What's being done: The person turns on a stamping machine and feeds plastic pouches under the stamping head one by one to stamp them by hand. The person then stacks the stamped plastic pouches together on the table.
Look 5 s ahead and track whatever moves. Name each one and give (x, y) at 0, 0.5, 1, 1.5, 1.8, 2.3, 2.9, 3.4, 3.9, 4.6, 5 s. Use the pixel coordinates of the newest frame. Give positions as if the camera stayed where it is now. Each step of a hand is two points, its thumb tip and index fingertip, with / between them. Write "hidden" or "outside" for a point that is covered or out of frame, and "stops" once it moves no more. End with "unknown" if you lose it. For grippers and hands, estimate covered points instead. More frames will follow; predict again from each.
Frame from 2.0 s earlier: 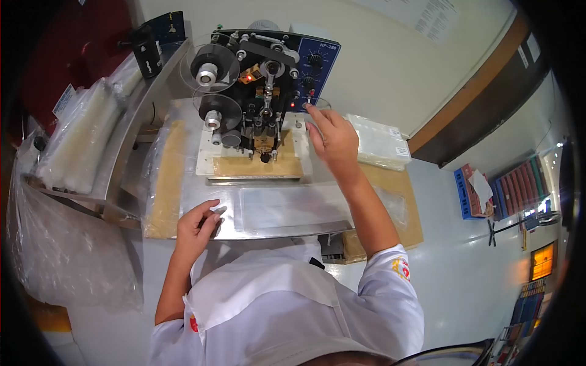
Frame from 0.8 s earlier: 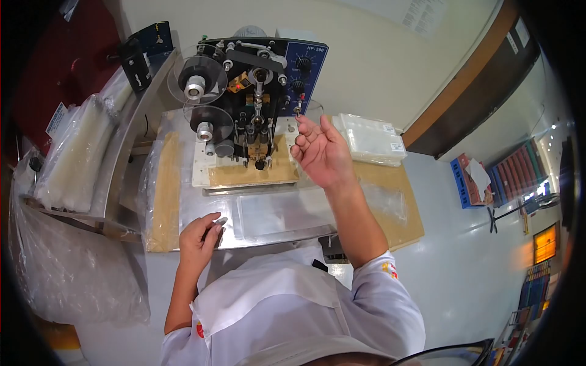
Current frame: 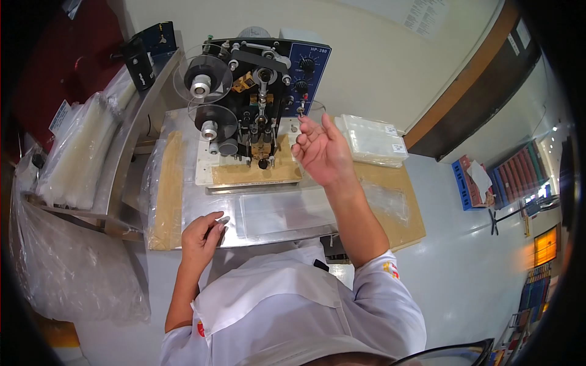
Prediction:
stack of clear plastic pouches: (289, 212) (289, 212) (289, 212) (307, 209) (309, 210) (293, 209) stops
clear plastic pouch: hidden hidden hidden hidden hidden hidden (268, 223) (270, 233) (275, 215) (258, 177) (251, 171)
left hand: (220, 226)/(220, 214) (253, 240)/(255, 227) (249, 238)/(249, 233) (271, 241)/(276, 202) (275, 245)/(279, 211) (252, 234)/(255, 227) (255, 220)/(261, 198) (255, 220)/(257, 215) (250, 203)/(248, 200) (230, 180)/(218, 163) (200, 205)/(188, 182)
right hand: (327, 114)/(306, 118) (314, 149)/(295, 143) (272, 239)/(264, 222) (336, 206)/(341, 192) (351, 219)/(356, 207) (348, 212)/(352, 206) (292, 227)/(292, 208) (285, 235)/(280, 217) (303, 216)/(303, 210) (301, 186)/(284, 172) (295, 169)/(281, 157)

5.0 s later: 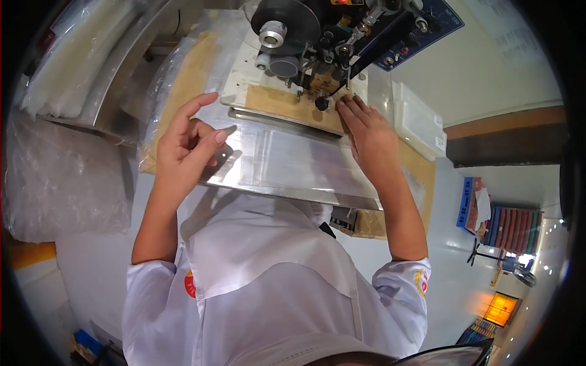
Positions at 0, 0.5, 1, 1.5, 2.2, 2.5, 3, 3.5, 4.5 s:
clear plastic pouch: (307, 108) (369, 125) (402, 181) (412, 194) stops
clear plastic pouch: hidden hidden hidden hidden (287, 181) (293, 170) (288, 183) (296, 225) (311, 194)
left hand: (221, 133)/(212, 97) (239, 156)/(243, 136) (272, 184)/(280, 149) (267, 189)/(274, 176) (235, 176)/(241, 158) (252, 154)/(260, 118) (249, 154)/(255, 141) (277, 228)/(276, 221) (284, 189)/(290, 165)
right hand: (351, 124)/(342, 103) (393, 130)/(379, 106) (401, 179)/(405, 173) (415, 180)/(428, 175) (313, 196)/(307, 179) (331, 164)/(321, 147) (322, 194)/(315, 190) (310, 226)/(312, 223) (328, 222)/(329, 204)

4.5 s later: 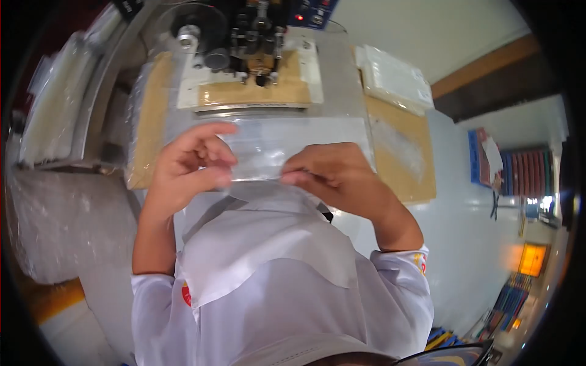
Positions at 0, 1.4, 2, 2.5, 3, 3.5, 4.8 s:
clear plastic pouch: (256, 163) (261, 93) (386, 141) (400, 152) stops
left hand: (228, 164)/(229, 141) (182, 140)/(172, 116) (238, 184)/(242, 148) (237, 187)/(245, 150) (233, 185)/(241, 149) (208, 191)/(205, 143) (217, 159)/(217, 151)
right hand: (288, 190)/(284, 171) (304, 91)/(284, 75) (393, 148)/(391, 136) (368, 145)/(370, 146) (434, 175)/(427, 169) (343, 250)/(350, 236) (261, 157)/(261, 139)

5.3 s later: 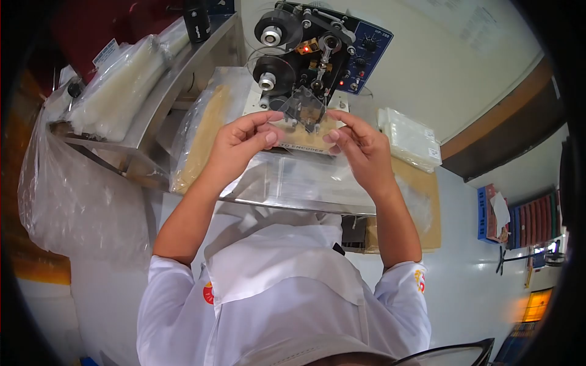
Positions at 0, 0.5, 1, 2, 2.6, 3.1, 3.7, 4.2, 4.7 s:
clear plastic pouch: (304, 121) (299, 194) (310, 149) (310, 137) (408, 196) stops
clear plastic pouch: hidden hidden hidden hidden hidden hidden (303, 147) (308, 192) (336, 201)
left hand: (272, 137)/(278, 116) (294, 177)/(292, 175) (296, 146)/(299, 149) (243, 167)/(242, 149) (271, 208)/(276, 189) (273, 199)/(280, 190) (258, 153)/(252, 96) (287, 193)/(290, 182) (313, 199)/(309, 198)
right hand: (333, 134)/(329, 116) (317, 194)/(315, 187) (331, 184)/(319, 159) (342, 146)/(330, 133) (407, 207)/(411, 197) (398, 183)/(408, 165) (370, 149)/(373, 136) (445, 196)/(470, 191) (345, 211)/(354, 211)

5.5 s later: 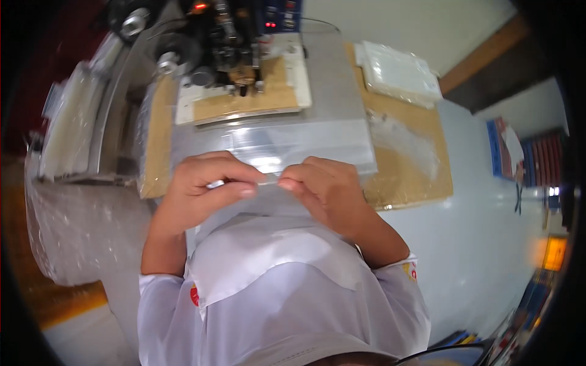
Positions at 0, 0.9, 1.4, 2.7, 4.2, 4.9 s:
stack of clear plastic pouches: (300, 145) (300, 145) (300, 145) (300, 145) (304, 167) (260, 150)
clear plastic pouch: (270, 181) (224, 191) (234, 195) (224, 111) (403, 140) (398, 151)
left hand: (252, 186)/(251, 170) (225, 175)/(224, 169) (228, 168)/(234, 160) (197, 134)/(193, 114) (263, 191)/(287, 157) (233, 211)/(237, 179)
right hand: (280, 185)/(286, 181) (262, 177)/(266, 176) (258, 173)/(260, 170) (302, 108)/(270, 94) (397, 150)/(407, 139) (274, 181)/(261, 118)

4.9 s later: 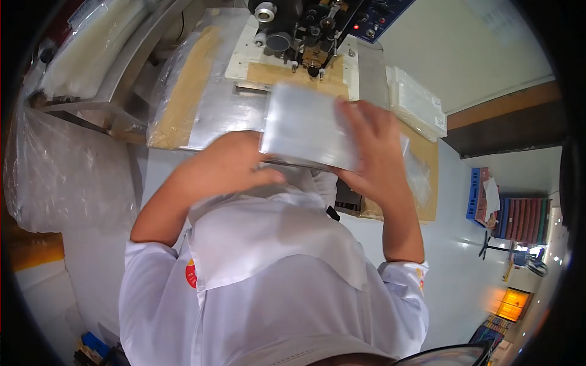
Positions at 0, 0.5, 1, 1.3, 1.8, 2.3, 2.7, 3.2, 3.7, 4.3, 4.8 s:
stack of clear plastic pouches: (316, 130) (292, 127) (331, 128) stops
clear plastic pouch: hidden hidden (303, 115) (305, 130) (310, 158) (311, 164) (304, 160) (300, 163) (310, 142) (303, 144) (309, 151)
left hand: (273, 181)/(282, 150) (264, 129)/(263, 102) (277, 106)/(279, 71) (280, 126)/(286, 86) (323, 205)/(310, 198) (291, 157)/(294, 149) (299, 159)/(304, 147) (290, 143)/(291, 141) (281, 117)/(291, 118) (280, 130)/(279, 131) (295, 139)/(301, 127)
right hand: (327, 161)/(342, 102) (302, 152)/(304, 115) (331, 136)/(331, 125) (322, 147)/(329, 128) (319, 162)/(313, 158) (332, 153)/(331, 148) (314, 152)/(311, 150) (316, 157)/(313, 151) (339, 146)/(335, 135) (335, 137)/(323, 131) (325, 136)/(319, 130)

